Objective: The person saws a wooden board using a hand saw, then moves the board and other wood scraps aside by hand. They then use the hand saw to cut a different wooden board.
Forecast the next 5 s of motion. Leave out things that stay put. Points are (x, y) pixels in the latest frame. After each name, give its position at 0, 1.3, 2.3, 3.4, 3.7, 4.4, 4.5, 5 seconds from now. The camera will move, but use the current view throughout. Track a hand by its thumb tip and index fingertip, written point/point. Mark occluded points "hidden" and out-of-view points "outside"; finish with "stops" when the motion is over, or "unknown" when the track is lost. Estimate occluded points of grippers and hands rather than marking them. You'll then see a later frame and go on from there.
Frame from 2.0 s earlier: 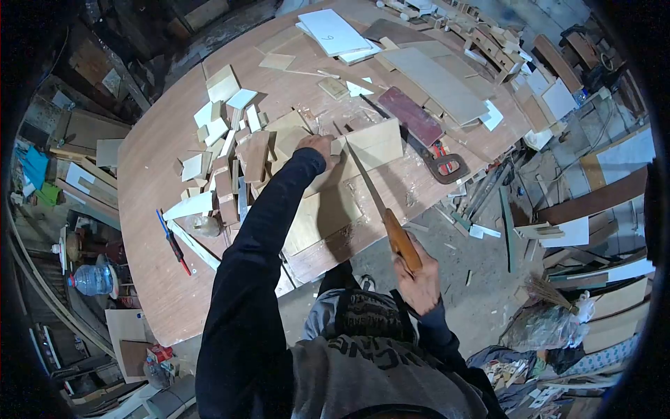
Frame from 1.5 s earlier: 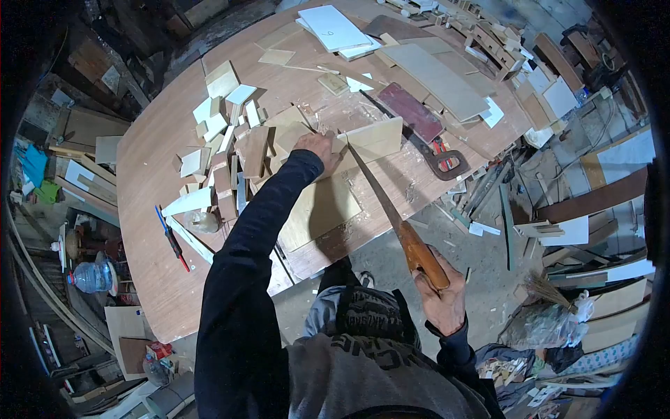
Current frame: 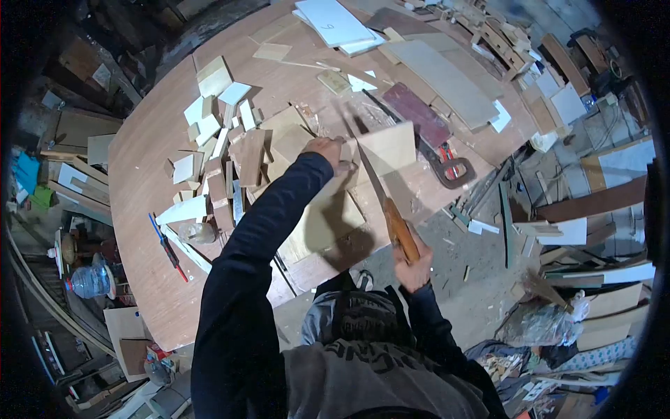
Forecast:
hand saw with wooden handle: (383, 197) (371, 210) (394, 228) (425, 232) (421, 232) (431, 212) (434, 208) (402, 212)
rectangular plywood board: (364, 157) (351, 158) (338, 150) (345, 180) (343, 190) (346, 163) (347, 167) (325, 165)
left hand: (351, 166)/(340, 143) (318, 145)/(313, 151) (318, 165)/(312, 153) (347, 220)/(316, 198) (330, 213)/(327, 197) (349, 162)/(367, 163) (348, 167)/(366, 151) (331, 192)/(317, 142)
right hand: (400, 246)/(406, 218) (389, 260)/(394, 235) (422, 278)/(425, 252) (441, 293)/(452, 274) (435, 289)/(445, 271) (438, 276)/(450, 259) (440, 273)/(452, 256) (418, 271)/(430, 250)

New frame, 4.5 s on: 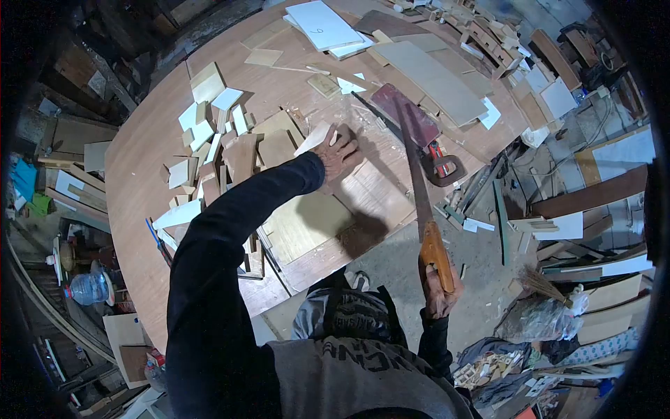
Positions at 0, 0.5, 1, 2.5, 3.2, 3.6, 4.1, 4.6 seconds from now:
hand saw with wooden handle: (423, 205) (391, 209) (352, 218) (349, 216) (342, 207) (347, 203) (356, 212) (365, 223)
rectangular plywood board: (337, 168) (315, 167) (311, 157) (319, 159) (326, 162) (328, 157) (328, 161) (317, 164)
left hand: (338, 168)/(356, 152) (322, 193)/(306, 145) (309, 173)/(287, 148) (300, 148)/(294, 148) (299, 147)/(296, 152) (303, 139)/(299, 150) (320, 170)/(302, 147) (305, 175)/(289, 153)
right hand: (430, 268)/(443, 252) (408, 267)/(420, 247) (378, 267)/(383, 245) (379, 269)/(382, 245) (363, 258)/(368, 230) (371, 253)/(373, 225) (375, 261)/(381, 240) (385, 280)/(394, 257)

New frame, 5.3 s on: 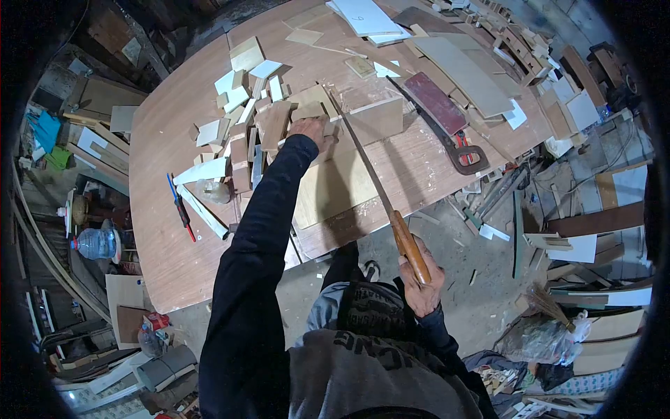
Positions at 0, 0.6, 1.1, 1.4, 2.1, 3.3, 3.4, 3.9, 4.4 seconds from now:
hand saw with wooden handle: (384, 200) (389, 209) (385, 219) (382, 221) (378, 211) (372, 182) (375, 184) (378, 211) (379, 193)
right hand: (406, 259)/(414, 235) (408, 272)/(418, 248) (400, 282)/(413, 255) (393, 284)/(407, 257) (392, 267)/(405, 243) (389, 235)/(394, 204) (392, 233)/(399, 206) (391, 269)/(403, 239) (397, 244)/(406, 216)

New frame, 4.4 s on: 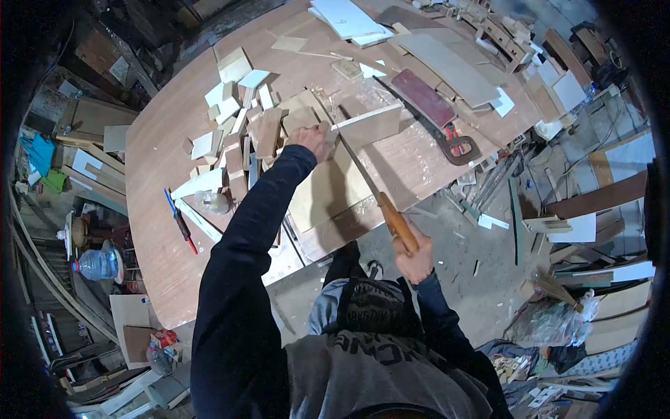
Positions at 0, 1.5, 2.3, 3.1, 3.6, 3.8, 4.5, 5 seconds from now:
hand saw with wooden handle: (375, 189) (371, 188) (376, 186) (398, 191) (396, 195) (397, 192) (383, 197) (381, 194)
rectangular plywood board: (348, 133) (343, 129) (345, 136) (343, 147) (350, 152) (348, 148) (349, 150) (341, 149)
left hand: (333, 145)/(321, 129) (326, 139)/(316, 122) (330, 141)/(307, 130) (332, 159)/(317, 161) (343, 166)/(332, 170) (337, 160)/(331, 169) (341, 166)/(320, 153) (330, 160)/(315, 153)
right hand: (397, 237)/(404, 208) (386, 242)/(394, 216) (395, 236)/(401, 214) (413, 247)/(420, 228) (413, 248)/(420, 229) (414, 246)/(421, 226) (405, 250)/(410, 232) (402, 248)/(409, 228)

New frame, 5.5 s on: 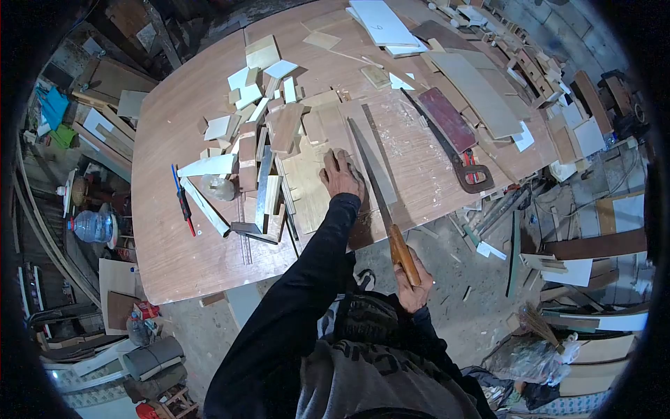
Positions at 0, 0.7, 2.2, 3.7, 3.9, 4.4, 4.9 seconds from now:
hand saw with wooden handle: (386, 214) (381, 210) (377, 211) (387, 223) (378, 207) (367, 187) (369, 182)
left hand: (353, 172)/(341, 151) (350, 165)/(336, 145) (347, 162)/(337, 143) stops
right hand: (398, 267)/(409, 246) (398, 265)/(406, 243) (391, 263)/(397, 241) (397, 274)/(405, 255) (390, 259)/(398, 239) (383, 236)/(390, 214) (378, 219)/(386, 203)

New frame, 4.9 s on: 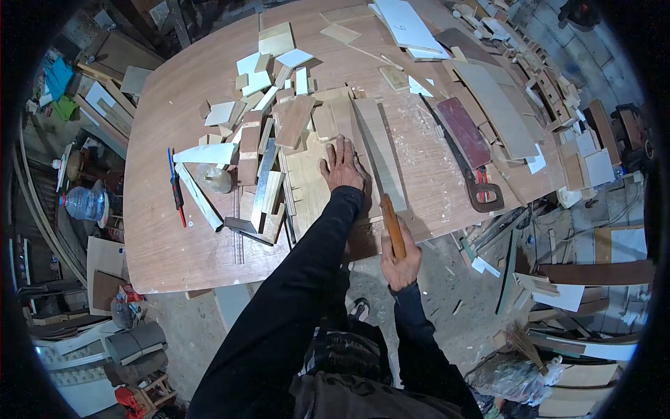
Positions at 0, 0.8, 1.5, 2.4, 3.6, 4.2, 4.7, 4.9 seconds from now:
hand saw with wooden handle: (381, 192) (379, 188) (382, 200) (384, 212) (388, 240) (385, 242) (404, 252) (391, 252)
left hand: (355, 161)/(347, 139) (351, 154)/(346, 134) (352, 153)/(347, 134) (350, 153)/(348, 134) (350, 154)/(342, 134) (351, 158)/(347, 139) (356, 149)/(339, 134) (355, 147)/(334, 133)
right hand: (387, 233)/(397, 217) (390, 241)/(399, 214) (394, 257)/(402, 229) (393, 271)/(401, 245) (391, 304)/(403, 283) (387, 300)/(401, 280) (401, 313)/(420, 292) (395, 307)/(412, 288)

